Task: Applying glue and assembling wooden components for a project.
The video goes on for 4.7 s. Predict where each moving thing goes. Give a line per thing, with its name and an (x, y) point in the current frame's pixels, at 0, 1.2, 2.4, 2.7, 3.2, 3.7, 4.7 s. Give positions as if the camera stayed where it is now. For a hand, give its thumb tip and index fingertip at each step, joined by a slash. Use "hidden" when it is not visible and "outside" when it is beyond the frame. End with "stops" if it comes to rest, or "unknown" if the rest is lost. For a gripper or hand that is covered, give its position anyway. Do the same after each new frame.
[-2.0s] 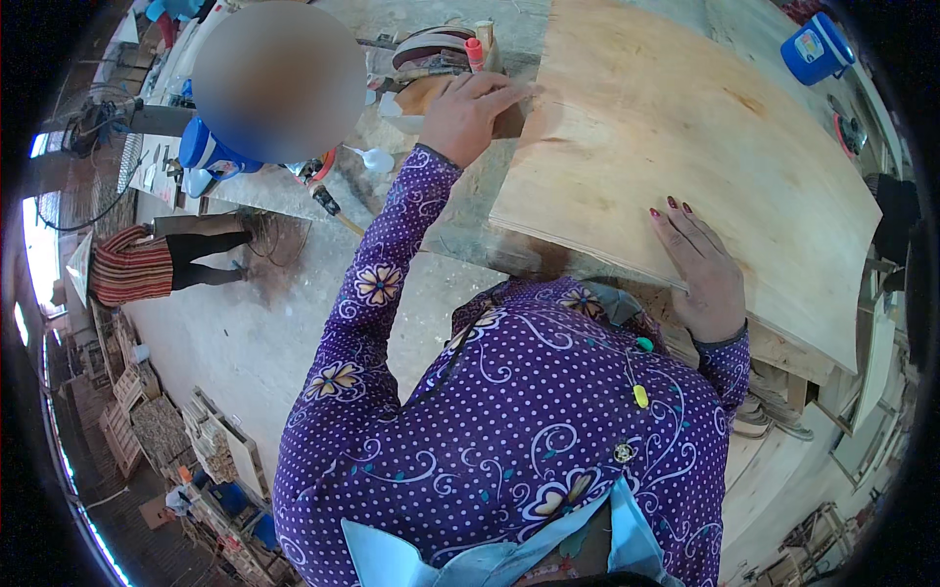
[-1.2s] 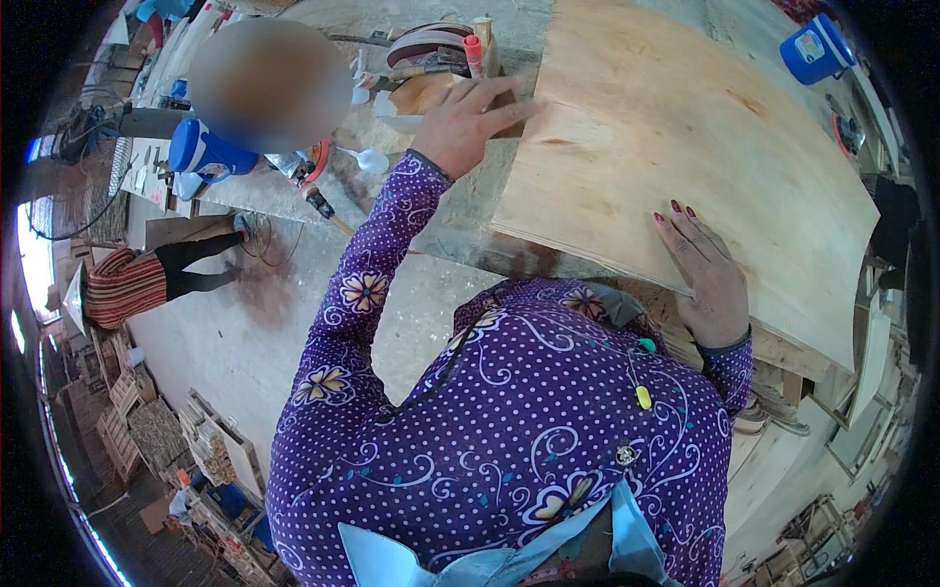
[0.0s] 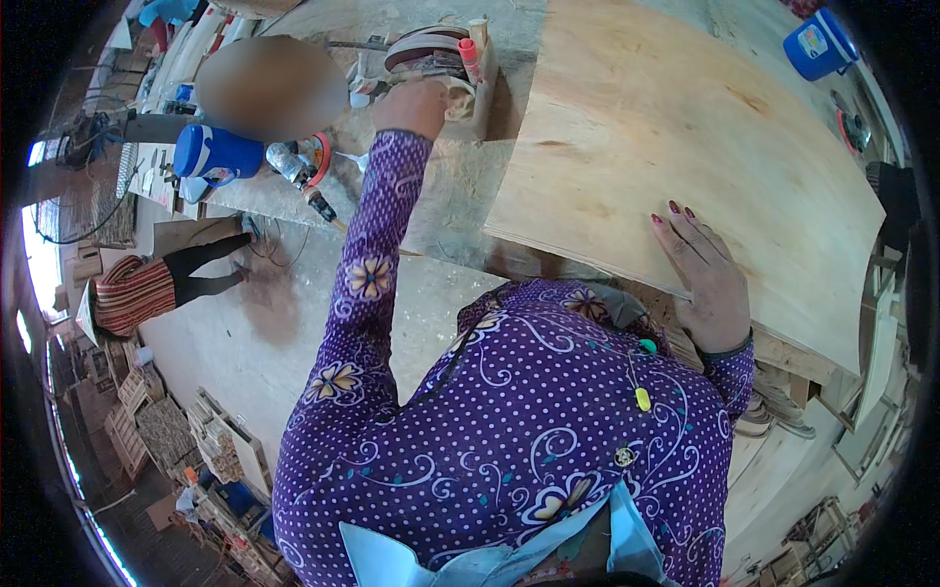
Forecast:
small white glue bottle with nozzle: (361, 161) (361, 161) (361, 161) (361, 161) (361, 161) (361, 161) (385, 145)
left hand: (439, 102)/(441, 92) (496, 116)/(541, 103) (494, 123)/(525, 91) (471, 117)/(525, 86) (500, 122)/(526, 92) (506, 135)/(539, 103) (402, 155)/(378, 148)
right hand: (691, 288)/(662, 217) (680, 274)/(651, 211) stops

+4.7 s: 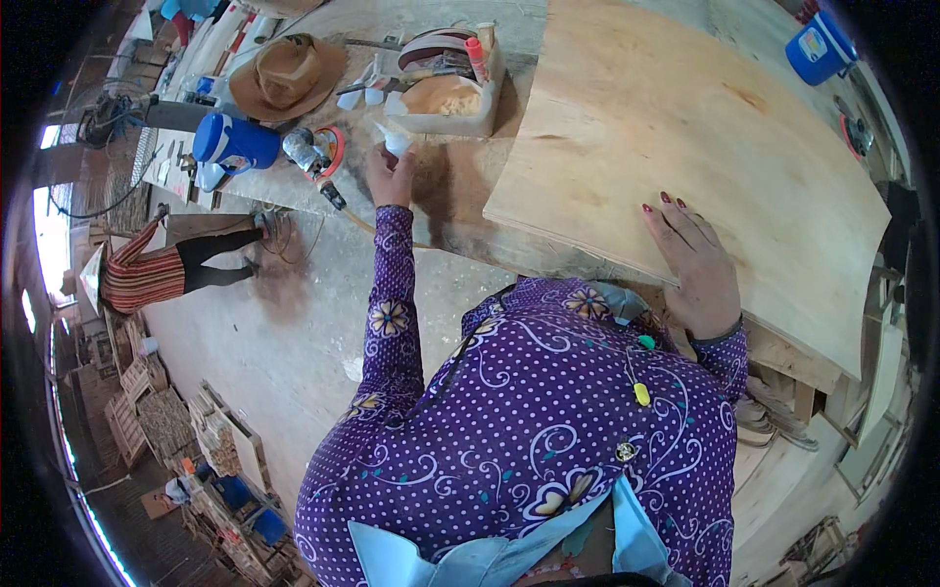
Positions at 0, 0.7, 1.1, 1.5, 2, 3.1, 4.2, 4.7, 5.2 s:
small white glue bottle with nozzle: (395, 141) (457, 96) (460, 90) (465, 90) (465, 89) (484, 85) (468, 96) (429, 136) (447, 158)
left hand: (412, 152)/(388, 145) (475, 86)/(458, 86) (488, 83)/(461, 82) (493, 82)/(463, 82) (493, 80)/(461, 81) (510, 76)/(480, 73) (463, 90)/(455, 86) (429, 152)/(416, 126) (453, 172)/(437, 152)

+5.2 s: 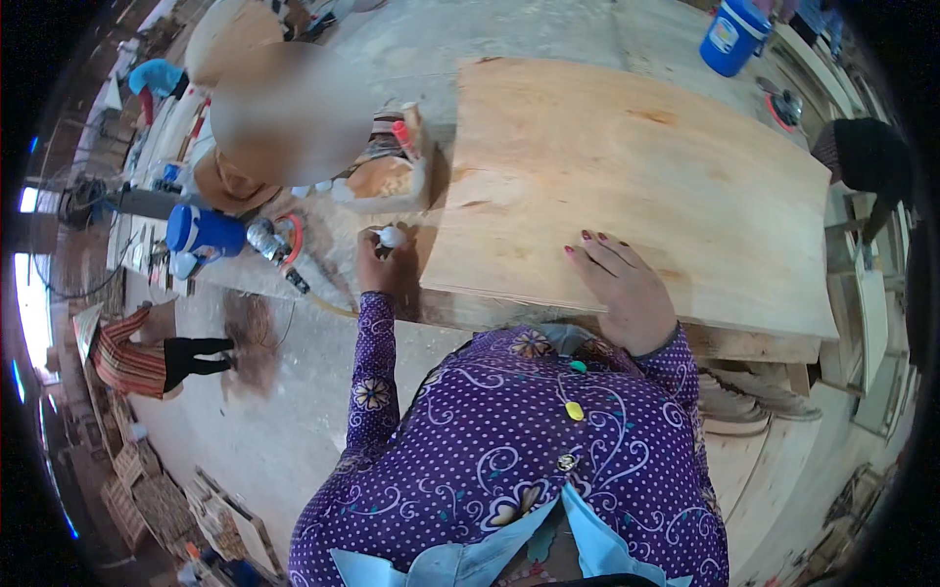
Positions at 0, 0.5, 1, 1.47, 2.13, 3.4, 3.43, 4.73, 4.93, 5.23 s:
curved plywood panel: (624, 191) (624, 191) (624, 191) (657, 200) (602, 237) (594, 232) stops
small white glue bottle with nozzle: (391, 236) (389, 236) (389, 236) (389, 236) hidden hidden hidden hidden hidden (374, 224)
left hand: (400, 247)/(382, 232) (356, 180)/(355, 168) (383, 187)/(375, 182) (356, 173)/(348, 170) (420, 137)/(414, 132) (464, 143)/(452, 148) (464, 142)/(452, 147) (367, 155)/(368, 139) (329, 214)/(319, 199) (386, 235)/(374, 213)
right hand: (605, 292)/(576, 251) (607, 293)/(574, 246) (611, 304)/(578, 249) (579, 279)/(566, 246) (678, 340)/(633, 300) (693, 321)/(630, 292) (690, 322)/(630, 292) (682, 322)/(627, 290) (692, 320)/(627, 291) (696, 321)/(624, 287)

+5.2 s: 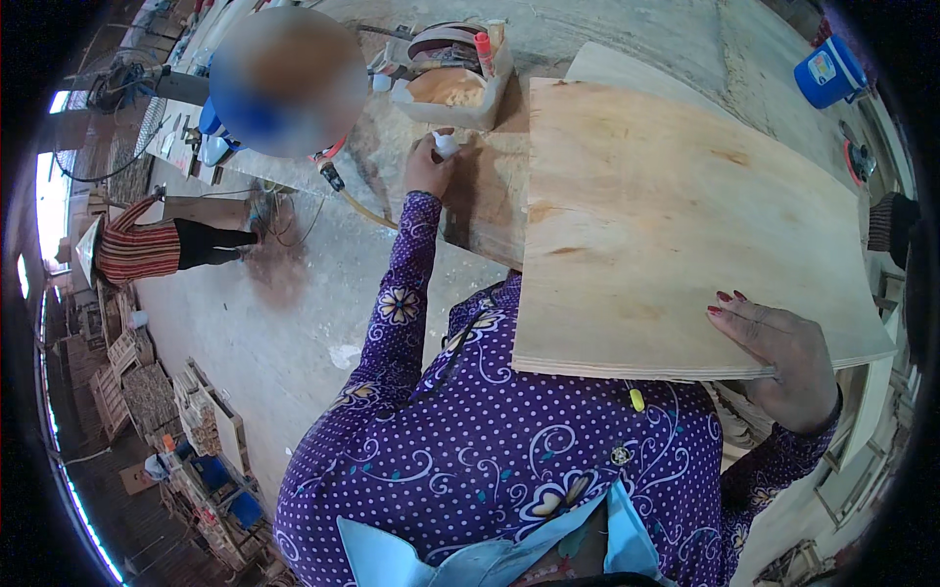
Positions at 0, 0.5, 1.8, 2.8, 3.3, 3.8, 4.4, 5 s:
curved plywood panel: (693, 229) (692, 232) (698, 234) (691, 224) (733, 207) (751, 216) (779, 240) (794, 217)
small white glue bottle with nozzle: (445, 144) (468, 90) (493, 73) (421, 104) (411, 116) (403, 108) stops
left hand: (452, 158)/(444, 131) (493, 100)/(470, 80) (528, 68)/(491, 63) (409, 123)/(388, 106) (424, 130)/(390, 102) (355, 116)/(330, 94) (535, 127)/(540, 109) (475, 96)/(476, 80)
right hand: (767, 371)/(721, 313) (764, 366)/(722, 313) (741, 365)/(718, 316) (754, 366)/(722, 313) (737, 332)/(716, 273) (717, 327)/(715, 278) (684, 287)/(679, 253) (722, 289)/(724, 251)

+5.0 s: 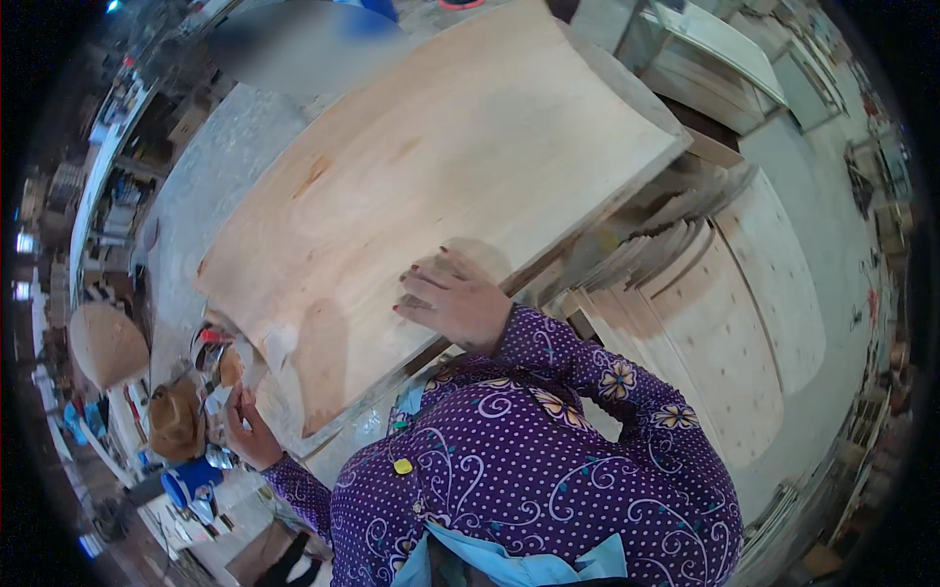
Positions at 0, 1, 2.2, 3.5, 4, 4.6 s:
curved plywood panel: (419, 205) (290, 237) (216, 433) (381, 442) (369, 466) (389, 432)
left hand: (244, 395)/(238, 385) (256, 462)/(251, 457) (176, 474)/(168, 461) (309, 543)/(286, 536) (362, 483)/(346, 478) (379, 450)/(368, 443)
right hand: (432, 320)/(403, 303) (354, 225)/(360, 179) (82, 458)/(92, 354) (450, 337)/(450, 330) (431, 414)/(412, 392) (420, 421)/(412, 412)

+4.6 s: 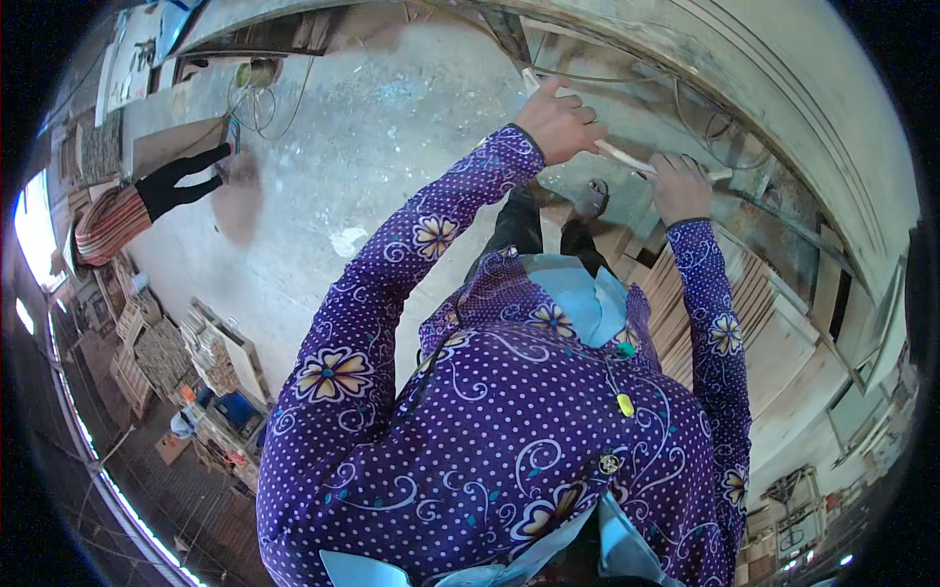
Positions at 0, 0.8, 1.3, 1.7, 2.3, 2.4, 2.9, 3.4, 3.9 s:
curved plywood panel: (620, 150) (628, 140) (609, 122) (593, 100) (627, 121) (630, 120) (648, 175) (632, 168) (618, 155)
left hand: (595, 149)/(591, 132) (555, 197)/(559, 184) (505, 219)/(504, 207) (487, 198)/(486, 183) outside outside outside unknown
right hand: (652, 176)/(654, 162) (669, 170)/(666, 159) (650, 150)/(644, 133) (618, 138)/(617, 117) (610, 148)/(619, 122) (608, 148)/(616, 124) (636, 202)/(631, 187) (622, 192)/(622, 169) (612, 176)/(619, 154)

